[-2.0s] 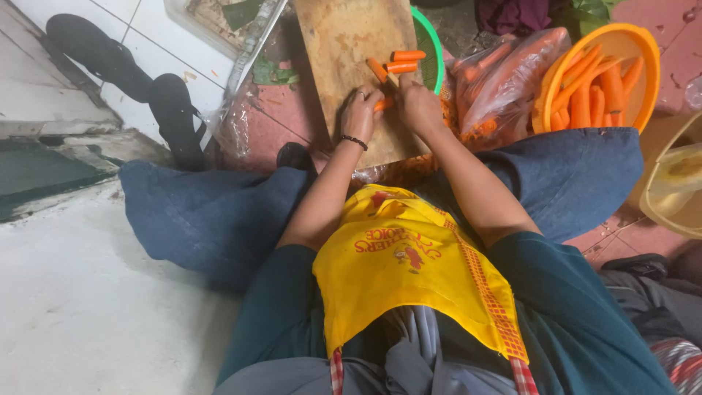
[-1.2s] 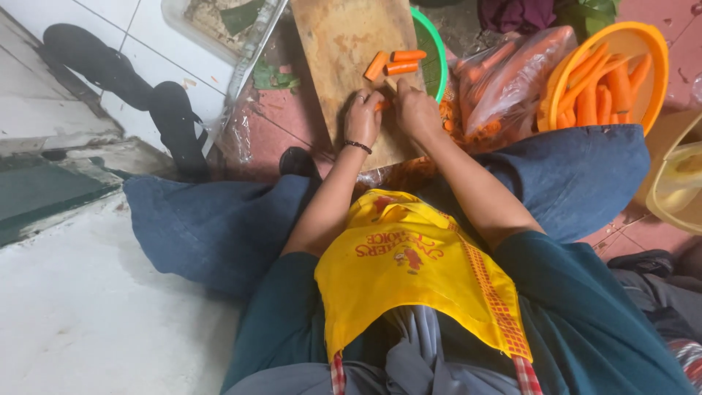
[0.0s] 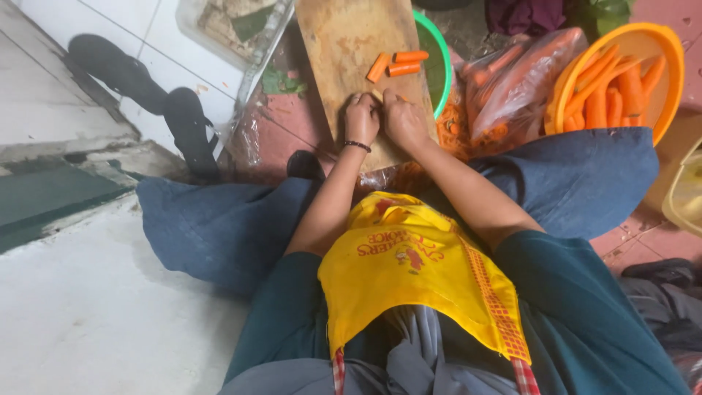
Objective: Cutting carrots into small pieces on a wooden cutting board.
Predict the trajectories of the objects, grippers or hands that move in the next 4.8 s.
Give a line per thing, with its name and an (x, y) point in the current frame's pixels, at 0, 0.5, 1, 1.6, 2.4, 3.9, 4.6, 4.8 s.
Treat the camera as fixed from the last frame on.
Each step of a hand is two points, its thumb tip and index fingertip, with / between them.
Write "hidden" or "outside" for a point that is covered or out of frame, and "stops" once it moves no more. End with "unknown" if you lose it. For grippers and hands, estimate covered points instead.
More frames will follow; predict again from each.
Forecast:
crinkle cutter with wooden handle: (381, 103) (378, 106) (388, 89) (375, 82) (375, 86) (372, 88) stops
short carrot piece: (378, 67) (364, 66) (371, 96) (377, 101) hidden (365, 101) stops
left hand: (373, 107)/(375, 104) (356, 69)/(358, 63) (362, 90)/(352, 77) (369, 94)/(369, 88) (368, 90)/(368, 87) (358, 106)/(366, 89) stops
right hand: (386, 109)/(392, 102) (376, 113)/(384, 105) (390, 97)/(398, 89) (384, 87)/(386, 76) (376, 91)/(384, 87) (383, 96)/(382, 86) (381, 98)/(380, 86) (378, 95)/(376, 84)

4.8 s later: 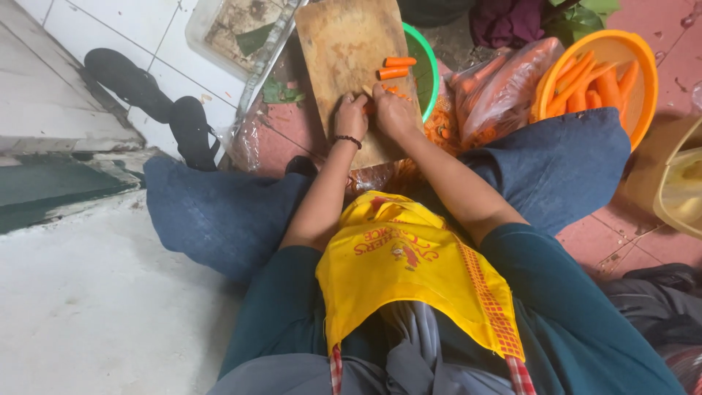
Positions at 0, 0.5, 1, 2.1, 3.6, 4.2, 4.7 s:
crinkle cutter with wooden handle: (373, 97) (372, 99) (371, 101) (437, 72) (390, 88) (372, 84) (383, 86)
short carrot piece: (393, 72) (393, 72) (393, 72) (393, 72) (375, 98) (376, 103) (369, 96)
left hand: (361, 114)/(366, 100) (362, 113)/(367, 104) (358, 116)/(360, 111) (376, 127)/(367, 86) (372, 96)/(368, 84) (371, 99)/(369, 91) (375, 103)/(368, 91)
right hand: (382, 106)/(381, 96) (376, 107)/(380, 96) (380, 107)/(381, 98) (436, 78)/(447, 60) (389, 93)/(395, 89) (381, 89)/(385, 82) (383, 90)/(390, 79)

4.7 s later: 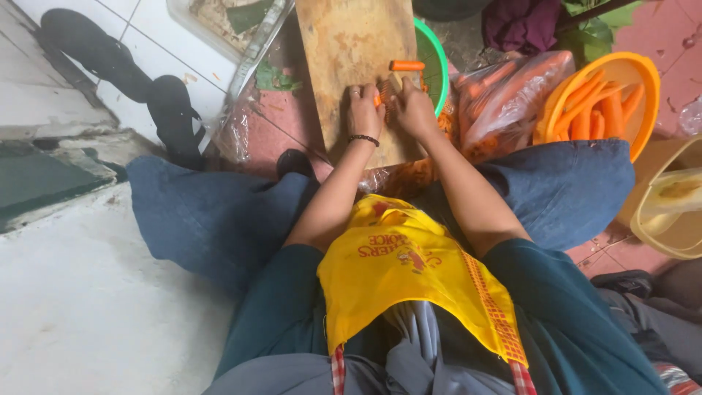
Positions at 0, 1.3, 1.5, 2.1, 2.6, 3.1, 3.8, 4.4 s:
crinkle cutter with wooden handle: (394, 90) (406, 93) (394, 101) (390, 87) (400, 90) (417, 92) (411, 88) (402, 83)
short carrot piece: (380, 100) (384, 99) (378, 103) (377, 102) (379, 105) (390, 103) stops
left hand: (381, 105)/(376, 92) (375, 106)/(373, 91) (380, 101)/(373, 89) (375, 104)/(377, 90) (377, 102)/(378, 89) (384, 116)/(385, 91) (391, 117)/(393, 95) (386, 114)/(391, 95)
right hand: (393, 94)/(402, 84) (407, 95)/(416, 89) (394, 104)/(404, 96) (391, 93)/(399, 83) (399, 94)/(409, 85) (418, 98)/(428, 93) (415, 95)/(421, 90) (409, 90)/(415, 83)

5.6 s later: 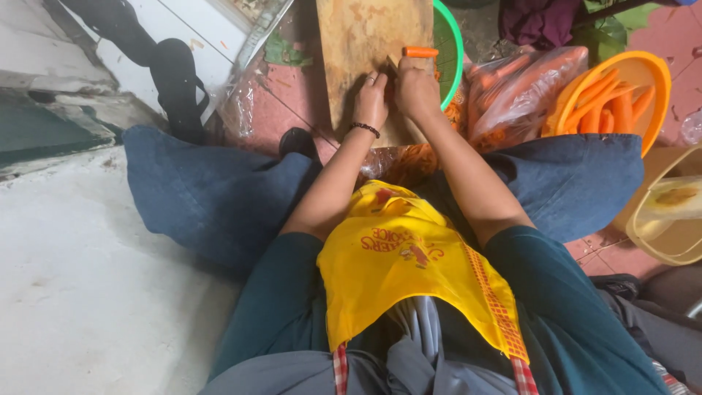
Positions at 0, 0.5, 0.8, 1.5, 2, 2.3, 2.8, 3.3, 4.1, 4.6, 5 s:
crinkle cutter with wooden handle: (395, 71) (392, 72) (393, 73) (444, 60) (515, 55) (491, 49) (436, 68) (397, 77) (391, 71) (401, 75) (395, 76)
short carrot piece: hidden hidden (384, 91) (393, 88) (431, 65) stops
short carrot piece: (420, 53) (420, 53) (420, 53) (420, 53) (420, 53) (423, 47) (379, 87) (384, 93) (385, 84) stops
left hand: (380, 97)/(385, 77) (379, 93)/(382, 80) (377, 95)/(379, 84) (385, 109)/(379, 71) (434, 83)/(440, 56) (396, 45)/(408, 39) (372, 84)/(375, 67) (380, 84)/(379, 76) (382, 84)/(381, 74) (384, 89)/(381, 75) (380, 84)/(383, 73)
right hand: (399, 78)/(407, 67) (393, 81)/(403, 72) (395, 78)/(405, 72) (444, 61)/(458, 51) (515, 45)/(527, 43) (479, 56)/(494, 50) (430, 73)/(443, 69) (401, 85)/(408, 74) (398, 79)/(404, 68) (401, 82)/(411, 72) (398, 84)/(406, 75)

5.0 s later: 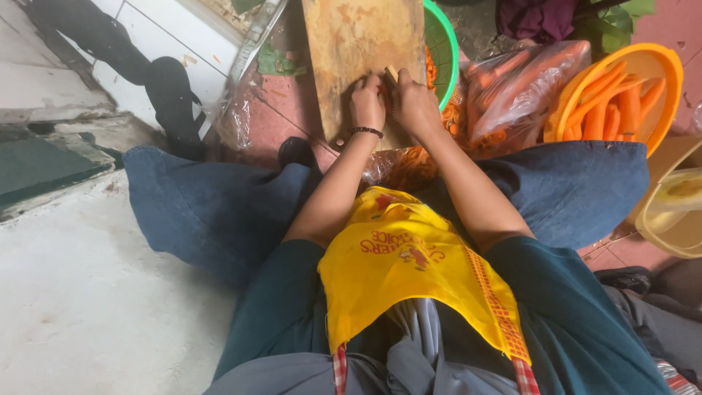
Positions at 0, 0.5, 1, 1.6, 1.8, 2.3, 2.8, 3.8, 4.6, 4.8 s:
crinkle cutter with wooden handle: (393, 82) (393, 81) (400, 86) (390, 83) (389, 83) (428, 78) (426, 82) (415, 81) (402, 80) (396, 85)
short carrot piece: (382, 89) (379, 88) (385, 96) (380, 95) (379, 94) (390, 102) (399, 105) (401, 102) (392, 102) (388, 104)
left hand: (378, 91)/(380, 79) (380, 89)/(379, 78) (379, 94)/(377, 80) (374, 99)/(378, 80) (375, 97)/(378, 78) (370, 101)/(392, 88) (393, 110)/(392, 89) (391, 109)/(390, 92) (381, 104)/(390, 91) (379, 106)/(384, 94)
right hand: (396, 90)/(403, 81) (394, 85)/(406, 78) (402, 93)/(411, 87) (392, 87)/(401, 81) (387, 91)/(398, 82) (426, 85)/(440, 75) (425, 90)/(435, 87) (415, 87)/(425, 83) (405, 89)/(413, 80) (402, 91)/(406, 83)

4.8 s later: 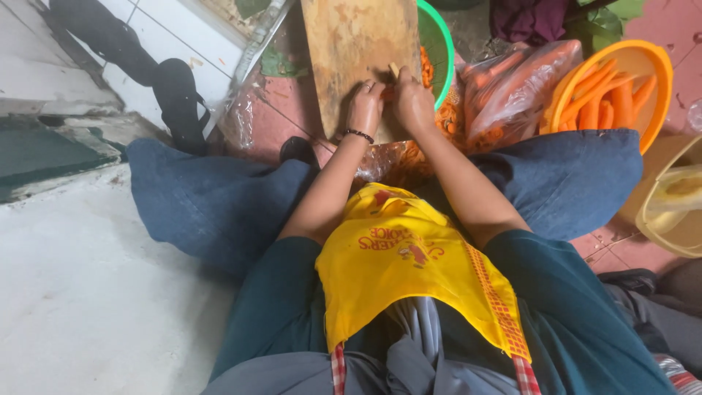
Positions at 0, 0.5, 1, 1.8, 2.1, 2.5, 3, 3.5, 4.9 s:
crinkle cutter with wooden handle: (395, 77) (394, 71) (390, 70) (489, 49) (494, 54) (512, 58) (579, 107) (568, 98) (496, 82)
wooden cutting board: (363, 52) (363, 52) (363, 52) (363, 52) (363, 52) (363, 52) (363, 52) (356, 34) (373, 72)
short carrot piece: (386, 93) (384, 90) (382, 87) (407, 79) (436, 62) (457, 58) (457, 58) (457, 58) hidden
left hand: (379, 98)/(384, 86) (381, 92)/(386, 79) (377, 87)/(380, 75) (389, 94)/(387, 62) (417, 67)/(425, 36) (426, 52)/(435, 38) (373, 9)/outside (333, 55)/(298, 36) (388, 97)/(399, 48)
right hand: (401, 83)/(406, 75) (396, 81)/(403, 73) (392, 78)/(401, 73) (488, 42)/(502, 37) (493, 51)/(508, 45) (516, 55)/(528, 53) (585, 103)/(599, 107) (567, 95)/(577, 99) (503, 76)/(509, 62)

